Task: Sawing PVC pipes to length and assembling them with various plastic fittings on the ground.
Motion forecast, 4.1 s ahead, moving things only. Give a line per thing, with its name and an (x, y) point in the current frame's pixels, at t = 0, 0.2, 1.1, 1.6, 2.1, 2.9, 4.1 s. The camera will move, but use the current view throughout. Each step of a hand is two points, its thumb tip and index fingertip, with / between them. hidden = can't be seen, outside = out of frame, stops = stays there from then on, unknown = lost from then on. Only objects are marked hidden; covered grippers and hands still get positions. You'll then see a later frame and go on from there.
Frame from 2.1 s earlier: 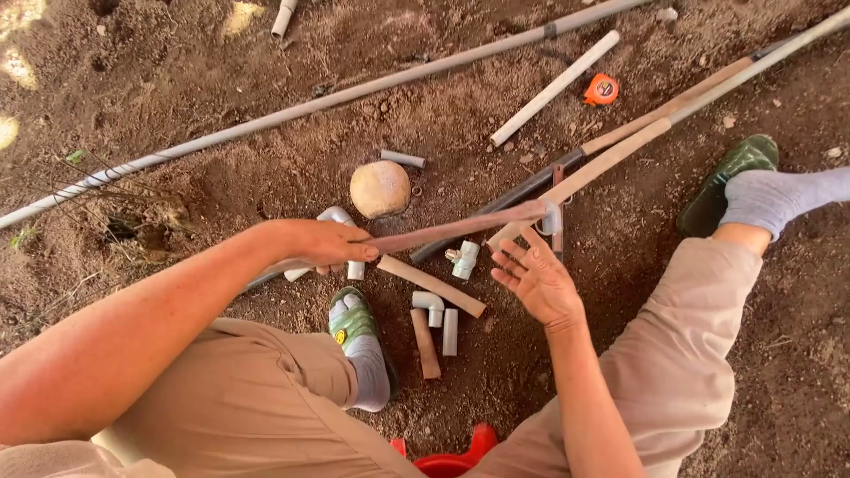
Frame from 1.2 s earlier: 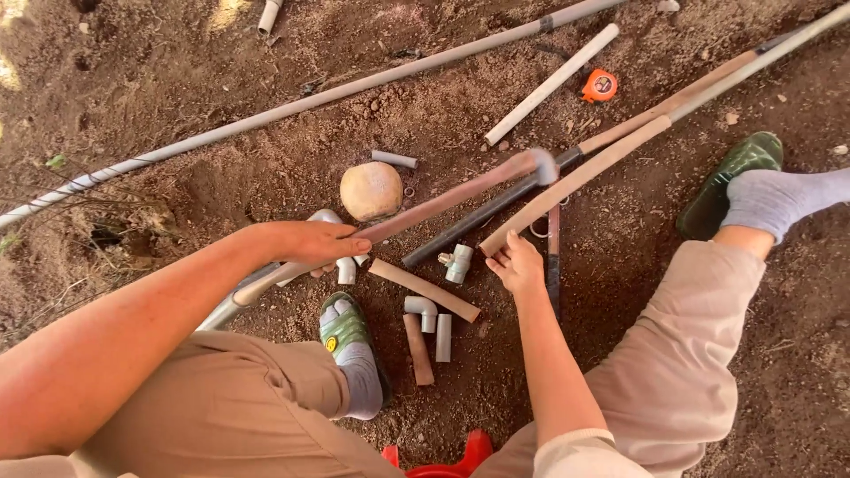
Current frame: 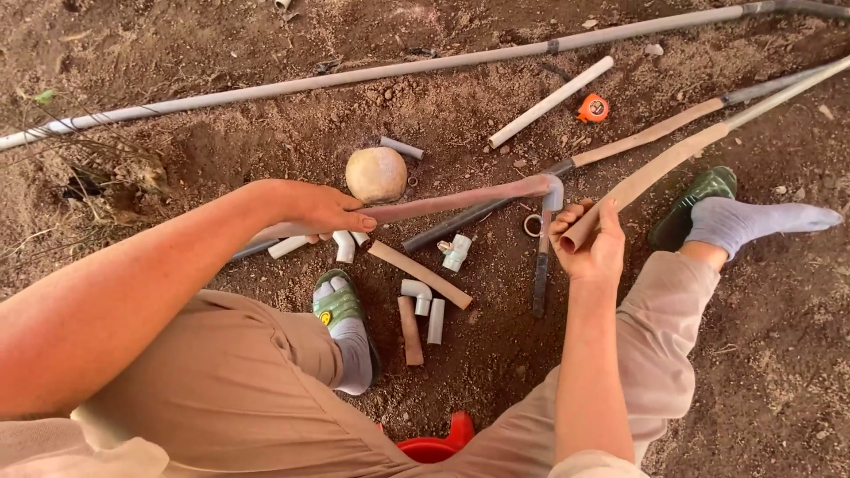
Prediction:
black pipe with tan hose and grey elbow end: (398, 211) (391, 211) (392, 201) (392, 195) (379, 257) (329, 256) (365, 215)
long grey pipe with tan hose sections: (770, 102) (753, 108) (668, 118) (668, 118) (668, 118) (668, 118) outside
right hand: (615, 197)/(592, 203) (592, 207)/(579, 209) (454, 246)/(457, 236) (546, 232)/(530, 237) (412, 233)/(405, 243) (523, 254)/(516, 262) (548, 232)/(542, 243)

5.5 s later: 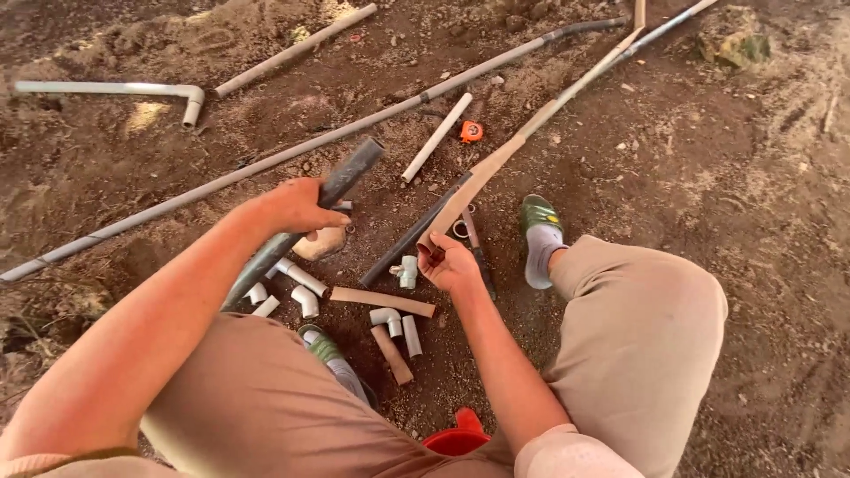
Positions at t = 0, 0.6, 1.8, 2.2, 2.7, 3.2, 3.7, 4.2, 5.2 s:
black pipe with tan hose and grey elbow end: (272, 252) (264, 239) (327, 228) (383, 244) (249, 290) (232, 305) (244, 307) (251, 302) (253, 306)
long grey pipe with tan hose sections: (578, 86) (574, 95) (581, 82) (549, 72) (552, 90) (522, 116) (532, 106) (533, 114) (532, 120)
left hand: (346, 223)/(333, 213) (335, 219)/(324, 211) (321, 254)/(315, 233) (378, 265)/(365, 250) (362, 270)/(348, 265) (372, 271)/(357, 271) (377, 267)/(362, 263) (380, 266)/(367, 264) (383, 274)/(370, 270)
right hand: (435, 230)/(437, 240) (431, 243)/(433, 252) (399, 237)/(402, 235) (390, 241)/(393, 246) (426, 207)/(419, 222) (447, 199)/(435, 206) (448, 194)/(434, 190) (449, 204)/(443, 215) (451, 199)/(442, 211)

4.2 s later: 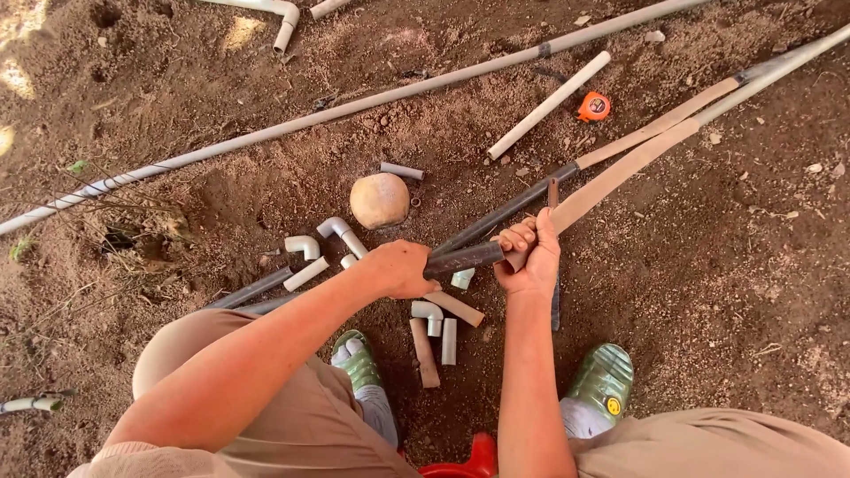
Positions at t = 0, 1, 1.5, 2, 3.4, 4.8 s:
black pipe with tan hose and grey elbow end: (279, 304) (283, 306) (281, 283) (261, 266) (250, 260) (257, 280)
long grey pipe with tan hose sections: (750, 88) (747, 100) (714, 106) (675, 122) stops
short grey pipe with elbow fitting: (345, 234) (345, 234) (345, 234) (345, 234) (345, 234) (567, 169)
left hand: (437, 284)/(424, 269) (439, 291)/(428, 275) (428, 278)/(417, 266) (418, 248)/(407, 229) (407, 244)/(405, 220) (435, 272)/(431, 239)
right hand: (554, 211)/(539, 226) (557, 207)/(539, 222) (547, 207)/(532, 223) (517, 249)/(539, 248) (443, 341)/(457, 325) (525, 205)/(538, 177)

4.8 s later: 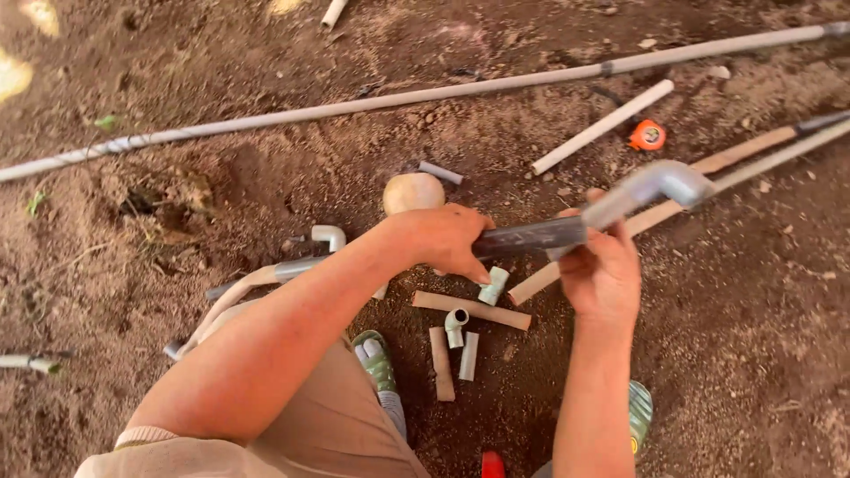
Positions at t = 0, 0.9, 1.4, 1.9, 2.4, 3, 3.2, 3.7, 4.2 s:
black pipe with tan hose and grey elbow end: (295, 270) (305, 266) (307, 272) (510, 240) (508, 231) (501, 235) (500, 230) stops
long grey pipe with tan hose sections: (770, 159) (770, 159) (770, 159) (770, 159) (770, 159) (770, 159) (746, 193) outside outside
short grey pipe with elbow fitting: (631, 194) (719, 242) (711, 239) (729, 257) (656, 258) (602, 292) stops
left hand: (482, 285)/(476, 247) (503, 303)/(497, 266) (503, 299)/(500, 260) (504, 288)/(500, 248) (495, 278)/(488, 235) (485, 272)/(477, 245) (487, 266)/(477, 239) (509, 265)/(504, 230) (516, 270)/(510, 230)
right hand: (584, 227)/(601, 199) (674, 239)/(691, 235) (693, 236)/(689, 239) (679, 255)/(688, 251) (634, 255)/(629, 265) (564, 283)/(572, 259) (535, 276)/(539, 279) (544, 238)/(547, 243) (546, 238)/(541, 253)

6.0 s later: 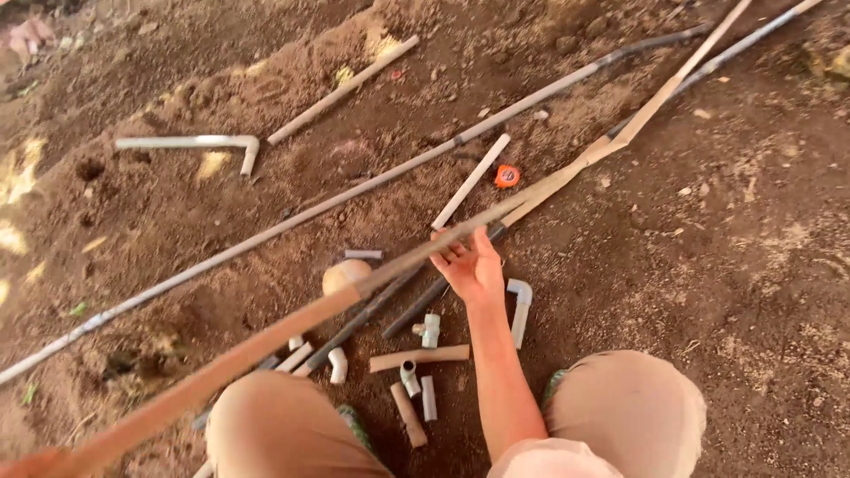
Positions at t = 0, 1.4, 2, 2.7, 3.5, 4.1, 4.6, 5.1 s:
black pipe with tan hose and grey elbow end: (332, 343) (332, 343) (332, 343) (329, 358) (280, 279) (319, 273) (327, 271) (342, 290)
long grey pipe with tan hose sections: (498, 211) (505, 222) (539, 250) (494, 236) (709, 114) (662, 118) (631, 127) (620, 132)
left hand: (69, 451)/(64, 416) (268, 436)/(259, 425) (302, 367)/(297, 362) (306, 370)/(304, 358) (259, 322)/(253, 291) (298, 290)/(307, 268) (307, 292)/(313, 265) (324, 327)/(319, 307)
right hand: (481, 225)/(465, 225) (489, 239)/(483, 240) (547, 259)/(545, 261) (506, 270)/(510, 270) (677, 200)/(692, 211) (564, 203)/(563, 206) (550, 186)/(554, 189) (572, 182)/(584, 172)

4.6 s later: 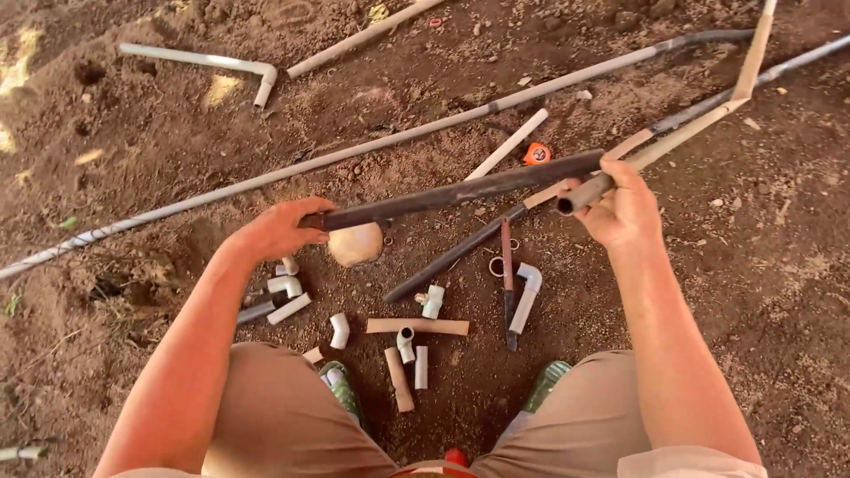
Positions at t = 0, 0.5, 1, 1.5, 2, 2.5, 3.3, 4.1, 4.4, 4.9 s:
black pipe with tan hose and grey elbow end: (345, 218) (361, 240) (331, 241) (450, 252) (300, 293) (282, 282) (421, 253) stops
long grey pipe with tan hose sections: (728, 106) (716, 110) (702, 113) (687, 106) (713, 114) (670, 132) (700, 115) (706, 113) stops
left hand: (324, 236)/(334, 208) (336, 275)/(333, 254) (293, 270)/(299, 243) (430, 280)/(424, 252) (428, 289)/(417, 280) (423, 275)/(411, 265) (425, 274)/(403, 258) (428, 272)/(405, 261) (430, 273)/(407, 260) (433, 274)/(412, 260)
right hand: (605, 163)/(606, 167) (633, 163)/(647, 154) (567, 202)/(581, 203) (529, 205)/(548, 206) (646, 164)/(647, 153) (613, 163)/(619, 166) (552, 179)/(552, 200) (568, 162)/(554, 189) (569, 170)/(555, 192) (561, 168)/(555, 193)

